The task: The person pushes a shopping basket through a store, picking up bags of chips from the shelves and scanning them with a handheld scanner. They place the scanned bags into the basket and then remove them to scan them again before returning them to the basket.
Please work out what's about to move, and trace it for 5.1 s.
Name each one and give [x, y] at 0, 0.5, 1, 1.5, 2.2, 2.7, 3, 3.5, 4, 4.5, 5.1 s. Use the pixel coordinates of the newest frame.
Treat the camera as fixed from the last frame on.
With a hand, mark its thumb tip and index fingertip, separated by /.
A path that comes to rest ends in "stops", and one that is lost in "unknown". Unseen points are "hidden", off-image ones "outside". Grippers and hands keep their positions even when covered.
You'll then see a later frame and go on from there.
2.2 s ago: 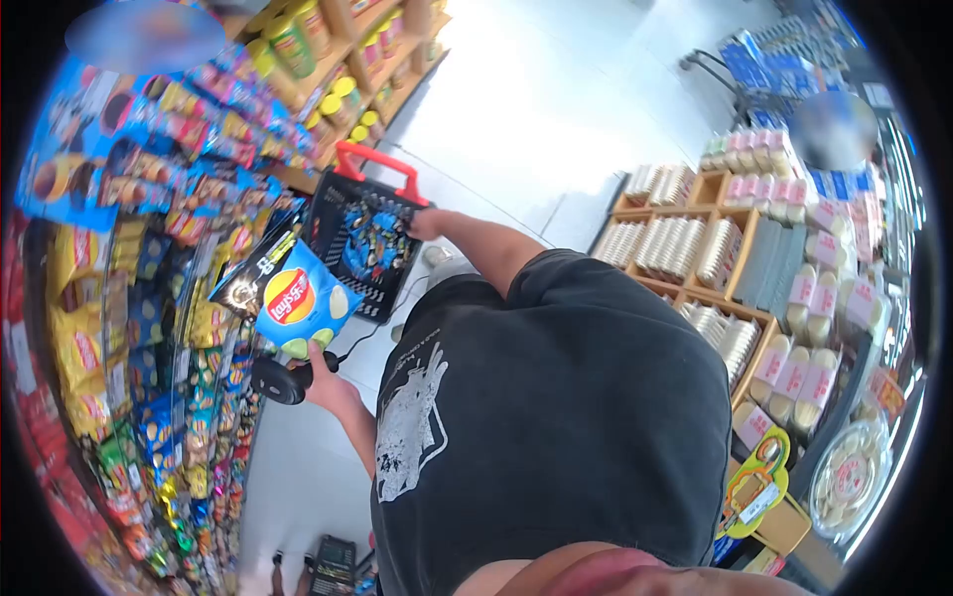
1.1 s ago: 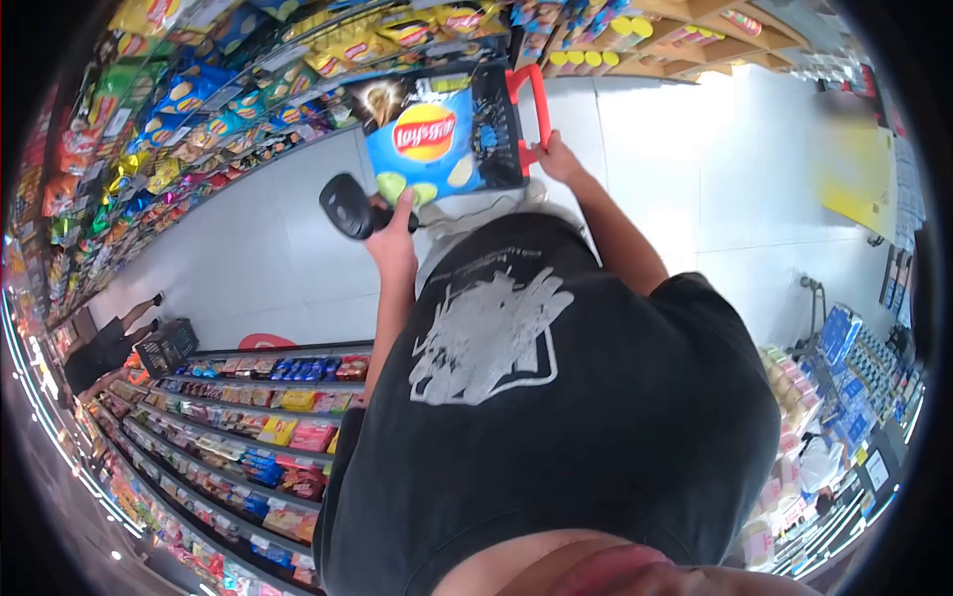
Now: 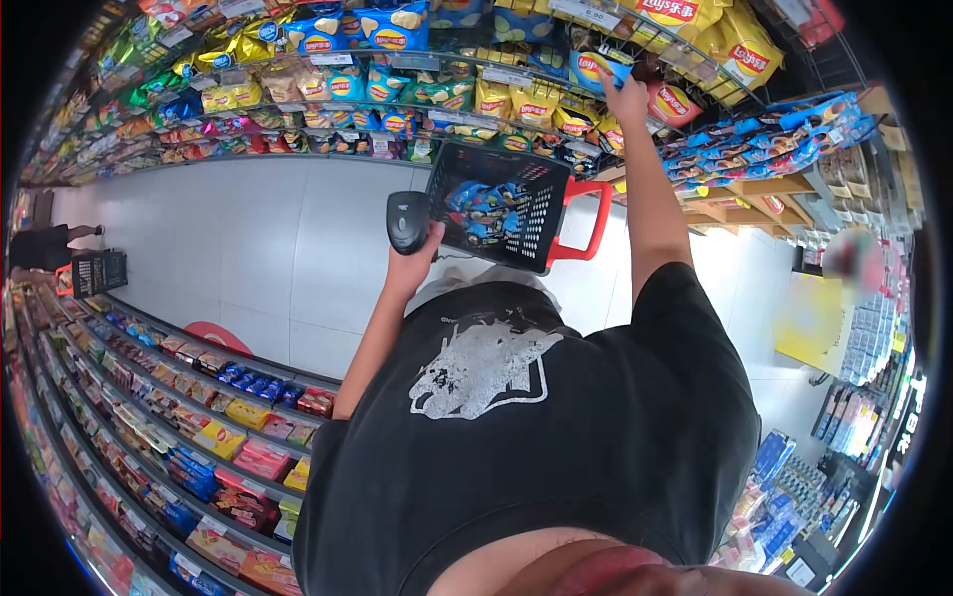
black handheld barcode scanner: [407, 221] [438, 284] [444, 256] [448, 236] [454, 240] [456, 236] [465, 235] [467, 234] [469, 232] [465, 232] [451, 228]
blue Lay's chip bag with black top: hidden hidden hidden [472, 198] [472, 198] [472, 198] [472, 201] [485, 210] [508, 192] [537, 177] [519, 198]
left hand: [440, 230]/[434, 236] [462, 286]/[457, 295] unknown

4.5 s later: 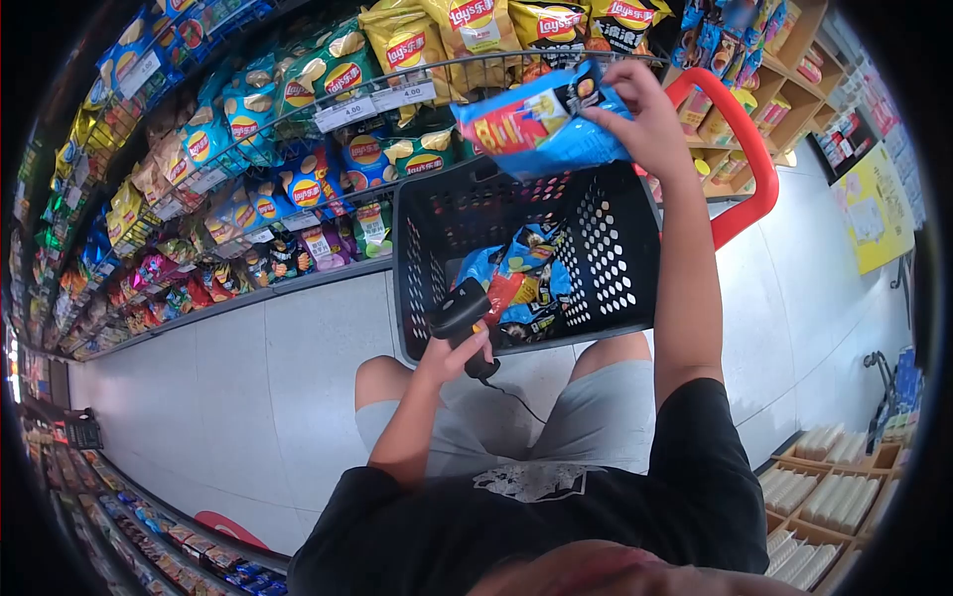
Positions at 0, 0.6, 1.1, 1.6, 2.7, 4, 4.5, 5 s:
black handheld barcode scanner: [459, 311] [422, 309] [384, 207] [448, 219] [407, 215] [421, 231] stops
blue Lay's chip bag with black top: [543, 124] [529, 169] [505, 189] [517, 223] [518, 161] hidden hidden hidden
left hand: [483, 339]/[484, 319] [445, 323]/[456, 336] [421, 242]/[422, 238] [465, 268]/[455, 252] [447, 239]/[440, 238] [444, 261]/[442, 250] unknown
right hand: [588, 117]/[602, 83] [563, 238]/[555, 234] [564, 239]/[571, 240] [572, 230]/[569, 225] [532, 228]/[543, 168] outside unknown

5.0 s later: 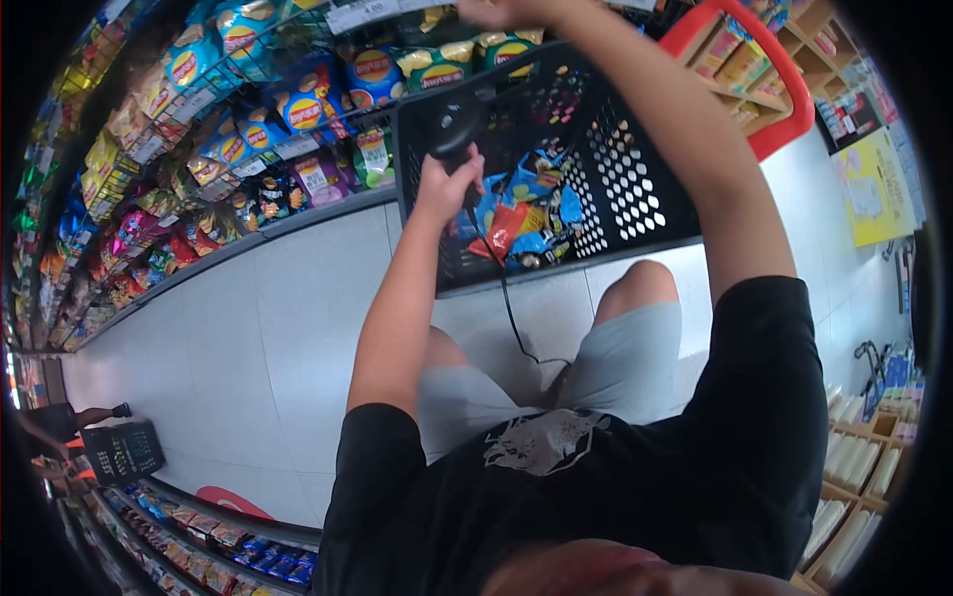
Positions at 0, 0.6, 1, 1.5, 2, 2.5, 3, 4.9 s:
black handheld barcode scanner: [454, 127] [465, 130] [446, 120] [455, 129] [423, 130] [411, 129] [449, 126] [479, 130]
blue Lay's chip bag with black top: [532, 179] [529, 183] [523, 172] [532, 123] [517, 115] [490, 103] outside hidden
left hand: [479, 159]/[476, 154] [485, 167]/[482, 166] [473, 152]/[466, 150] [514, 175]/[487, 147] [494, 153]/[465, 124] [479, 146]/[451, 123] [481, 146]/[481, 158] [500, 159]/[489, 158]
right hand: [474, 42]/[478, 34] [556, 176]/[545, 169] [531, 144]/[524, 146] [529, 95]/[518, 89] [539, 52]/[545, 7] [534, 122]/[513, 82] outside [500, 54]/[503, 45]

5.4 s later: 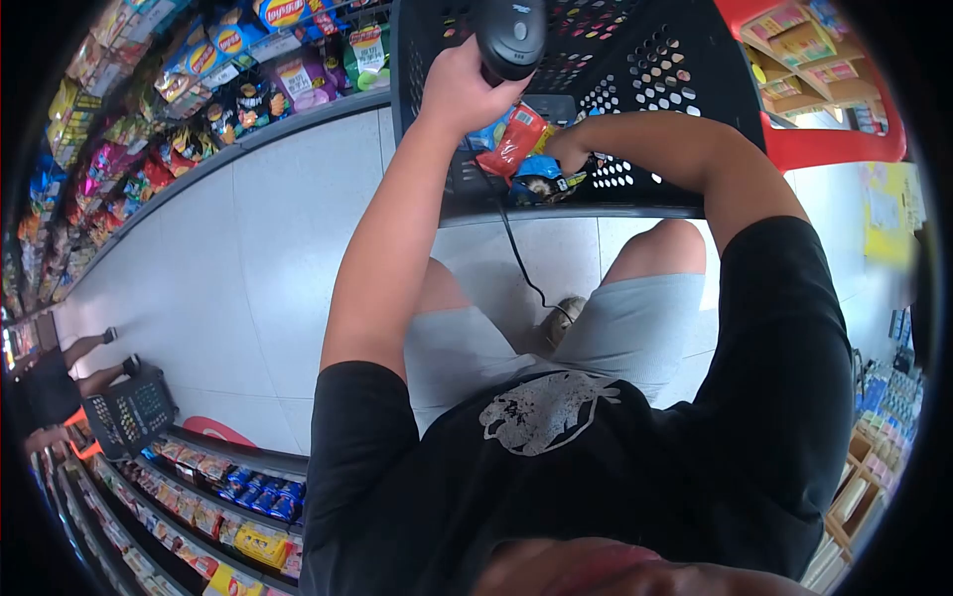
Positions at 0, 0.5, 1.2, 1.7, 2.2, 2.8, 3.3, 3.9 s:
black handheld barcode scanner: [511, 30] [517, 35] [520, 23] [518, 6] [517, 12] [507, 7] [515, 2] [505, 8]
red Lay's chip bag with black top: [514, 142] [494, 162] [535, 126] [619, 54] [636, 90] [598, 12] [605, 17] [602, 8]
left hand: [529, 70]/[514, 53] [535, 78]/[515, 48] [532, 71]/[511, 41] [547, 44]/[532, 39] [557, 74]/[544, 52] [568, 57]/[547, 29] [573, 59]/[552, 35] [564, 53]/[552, 32]
right hand: [570, 182]/[555, 162] [507, 172]/[502, 165] [543, 122]/[539, 112] [664, 7]/outside [644, 30]/[629, 10] outside outside outside

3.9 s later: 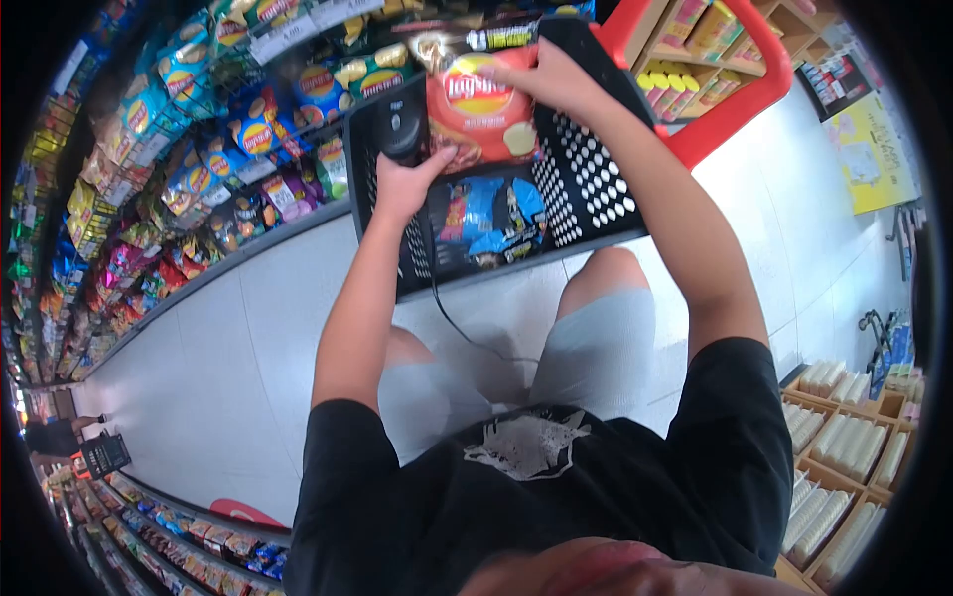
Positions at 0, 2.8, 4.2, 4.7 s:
black handheld barcode scanner: [401, 128] [410, 119] [422, 141] [370, 136]
blue Lay's chip bag with black top: [518, 206] [518, 206] [497, 155] [450, 105]
left hand: [453, 152]/[443, 135] [438, 138]/[436, 143] [459, 186]/[438, 153] [427, 163]/[401, 140]
right hand: [481, 78]/[494, 55] outside [513, 130]/[497, 127] [487, 76]/[511, 13]

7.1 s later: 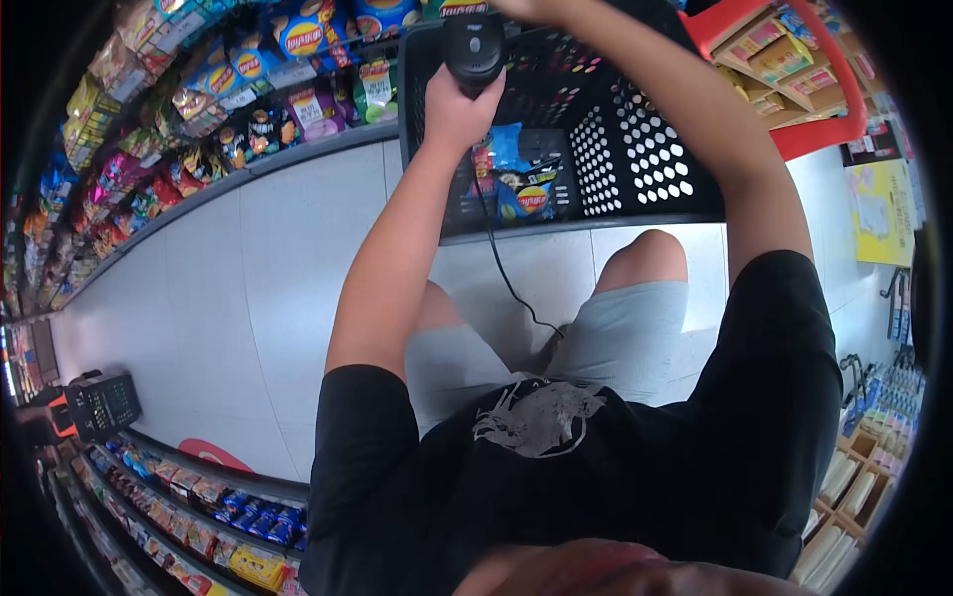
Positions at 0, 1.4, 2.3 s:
blue Lay's chip bag with black top: [527, 195] [596, 65] [566, 58]

